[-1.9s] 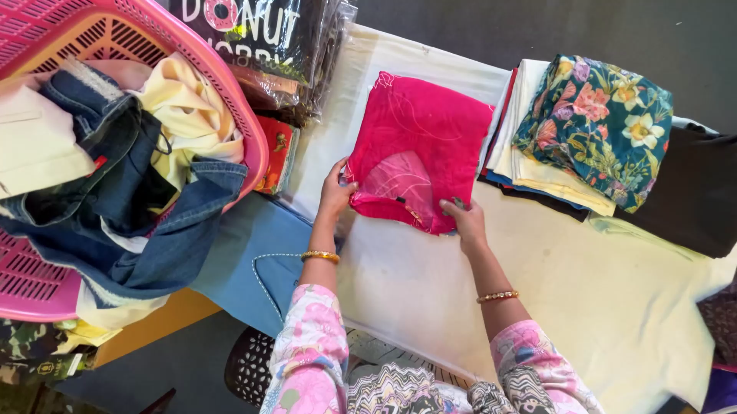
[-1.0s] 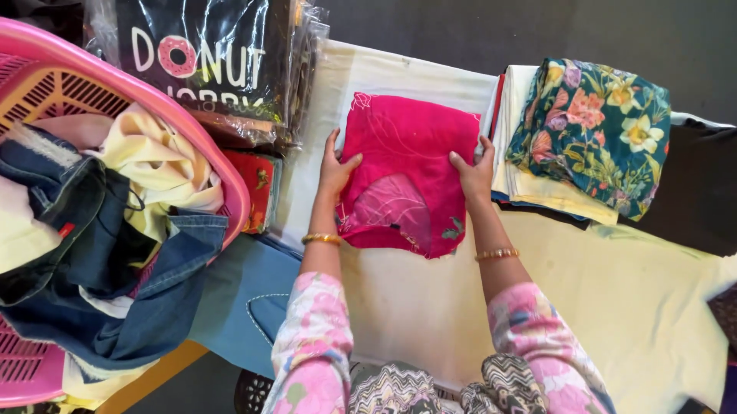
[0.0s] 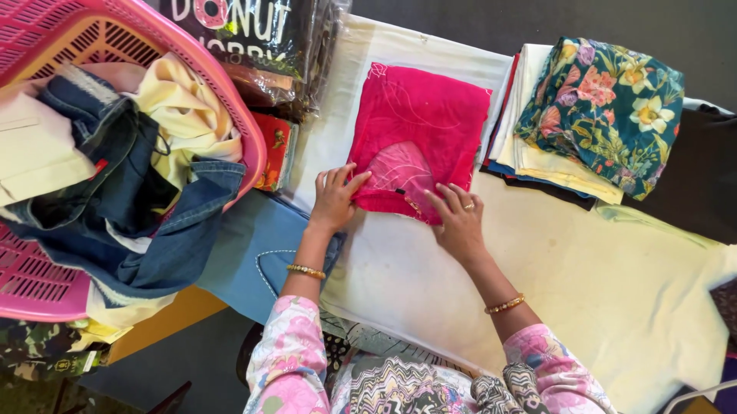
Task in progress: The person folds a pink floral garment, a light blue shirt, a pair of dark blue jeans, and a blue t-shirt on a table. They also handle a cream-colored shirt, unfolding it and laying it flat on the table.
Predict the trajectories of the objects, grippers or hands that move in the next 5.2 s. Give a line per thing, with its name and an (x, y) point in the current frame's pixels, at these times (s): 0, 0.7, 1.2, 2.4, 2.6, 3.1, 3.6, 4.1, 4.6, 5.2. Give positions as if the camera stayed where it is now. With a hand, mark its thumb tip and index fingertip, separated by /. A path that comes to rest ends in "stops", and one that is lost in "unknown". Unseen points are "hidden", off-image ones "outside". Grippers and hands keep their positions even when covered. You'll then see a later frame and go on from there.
left hand: (355, 204)/(367, 172) (366, 187)/(367, 189) (362, 131)/(367, 120) (373, 189)/(380, 177) (372, 192)/(371, 178) (357, 181)/(343, 180) (370, 170)/(358, 155) (377, 194)/(391, 146) (366, 185)/(369, 182) (352, 158)/(351, 120)
right hand: (431, 230)/(427, 191) (444, 212)/(434, 203) (470, 170)/(464, 156) (444, 201)/(442, 186) (439, 205)/(441, 188) (447, 186)/(441, 170) (448, 185)/(444, 166) (440, 204)/(443, 172) (444, 207)/(444, 206) (482, 182)/(485, 154)

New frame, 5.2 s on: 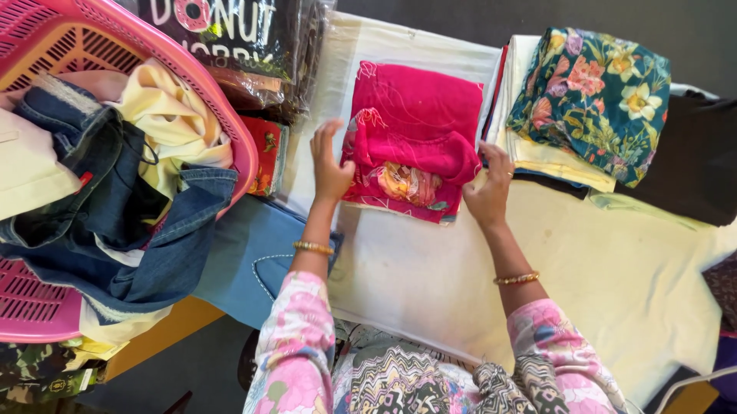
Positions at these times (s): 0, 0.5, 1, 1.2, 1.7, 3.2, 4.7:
pink floral garment: (413, 140) (414, 138) (412, 138) (413, 137) (411, 142) (409, 136) (403, 72)
left hand: (343, 159)/(340, 122) (351, 174)/(361, 159) (356, 167)/(349, 165) (349, 169)/(346, 155) (351, 170)/(342, 154) (356, 170)/(352, 174) (345, 82)/(332, 75)
right hand: (472, 178)/(475, 150) (453, 194)/(456, 173) (472, 184)/(483, 173) (457, 191)/(459, 192) (447, 199)/(462, 188) (450, 186)/(450, 185) (438, 101)/(477, 73)

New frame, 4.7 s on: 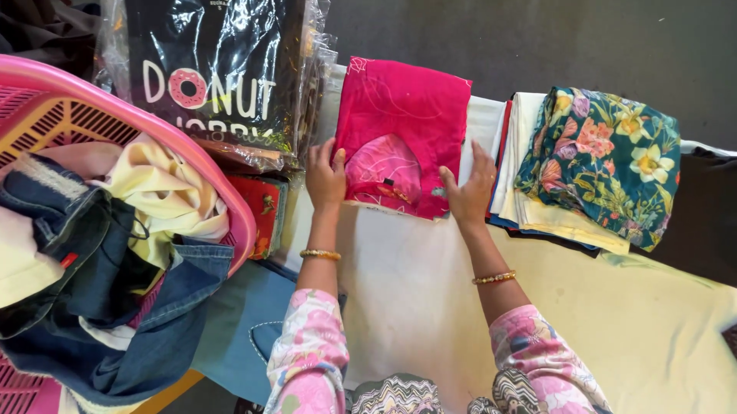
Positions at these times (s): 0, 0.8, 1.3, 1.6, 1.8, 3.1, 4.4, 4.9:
pink floral garment: (402, 136) (398, 131) (402, 248) stops
light blue shirt: (236, 328) (236, 328) (236, 328) (258, 333) (260, 335) (439, 190) (403, 157) (400, 159)
left hand: (344, 149)/(332, 140) (384, 186)/(362, 153) (332, 341)/(311, 308) (325, 336)/(310, 308) (288, 364)/(272, 353) (369, 218)/(359, 175) (364, 143)/(367, 113) (403, 148)/(402, 116)
right hand: (439, 170)/(476, 144) (399, 206)/(415, 171) (400, 341)/(399, 307) (374, 343)/(370, 313) (341, 318)/(341, 287) (488, 255)/(486, 230) (443, 157)/(475, 123) (403, 173)/(415, 136)

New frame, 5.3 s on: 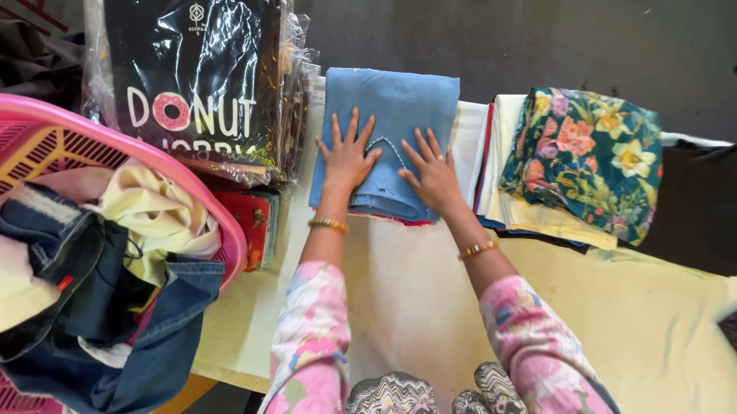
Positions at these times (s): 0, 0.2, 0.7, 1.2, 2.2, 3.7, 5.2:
dark blue jeans: (98, 313) (98, 313) (98, 313) (108, 304) (376, 325) (393, 307) (393, 307)
packaged black donut t-shirt: (190, 80) (190, 80) (190, 80) (190, 80) (190, 80) (269, 95) (124, 110)
left hand: (380, 151)/(372, 119) (353, 222)/(332, 198) (363, 320)/(360, 316) (210, 303)/(175, 288) (546, 386)/(557, 356) (285, 126)/(266, 143) (319, 126)/(256, 120)
right hand: (399, 172)/(403, 141) (426, 259)/(430, 231) (459, 335)/(452, 316) (551, 359)/(553, 339) (513, 351)/(514, 333) (470, 344)/(483, 314) (469, 336)/(480, 310)

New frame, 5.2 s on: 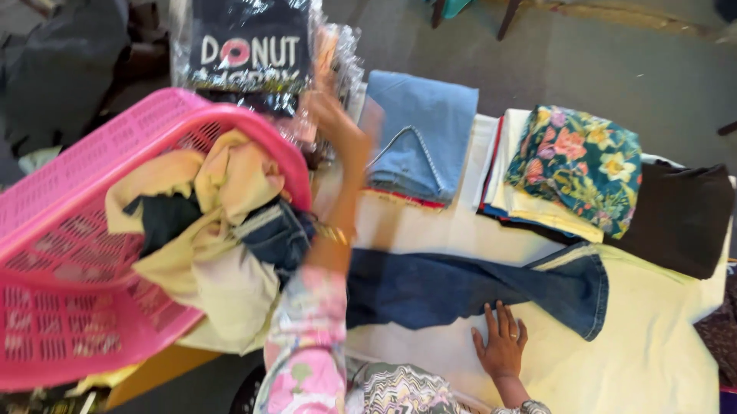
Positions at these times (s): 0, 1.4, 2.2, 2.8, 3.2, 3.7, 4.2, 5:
dark blue jeans: (397, 285) (478, 262) (512, 287) (545, 311) (642, 400) (634, 395) (579, 361) (675, 399)
packaged black donut t-shirt: (248, 44) hidden hidden (278, 69) stops
cream-colored garment: (213, 236) (213, 236) (234, 276) (224, 236) stops
left hand: (371, 107)/(320, 92) (415, 299)/(381, 288) (190, 299)/(135, 298) (440, 257)/(436, 236) (558, 253)/(557, 236) (606, 322)/(610, 305) (512, 312)/(554, 303) (625, 411)/(618, 404)
right hand: (473, 329)/(486, 304) (628, 305)/(631, 298) unknown

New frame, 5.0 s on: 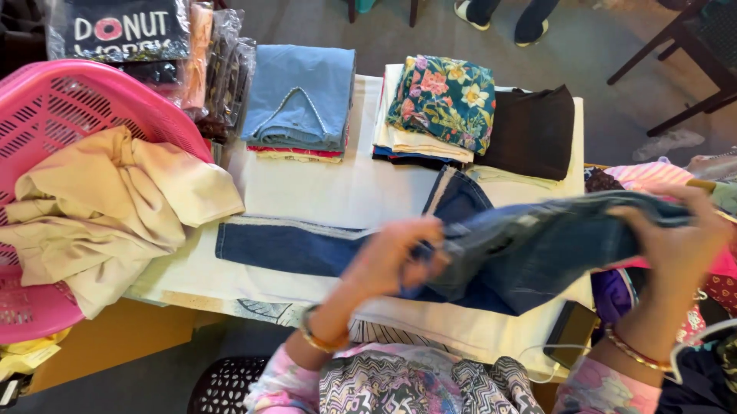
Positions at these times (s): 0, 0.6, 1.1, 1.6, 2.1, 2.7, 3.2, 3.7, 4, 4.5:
dark blue jeans: (489, 253) (415, 231) (411, 222) (509, 200) (485, 131) (412, 90) (370, 241) stops
left hand: (442, 262)/(433, 255) (363, 228)/(350, 188) (377, 204)/(380, 197) (584, 85)/(603, 67) (608, 87)/(614, 71) (163, 47)/(148, 28) (185, 262)/(184, 258) (180, 285)/(170, 293) (226, 284)/(204, 291) (204, 291)/(190, 298)
right hand: (612, 207)/(663, 191) (359, 209)/(363, 196) (408, 257)/(432, 226) (467, 264)/(486, 259) (399, 183)/(422, 172) (579, 171)/(590, 184) (423, 285)/(418, 276) (553, 240)/(561, 229) (537, 233)/(552, 221) (570, 219)/(581, 223)

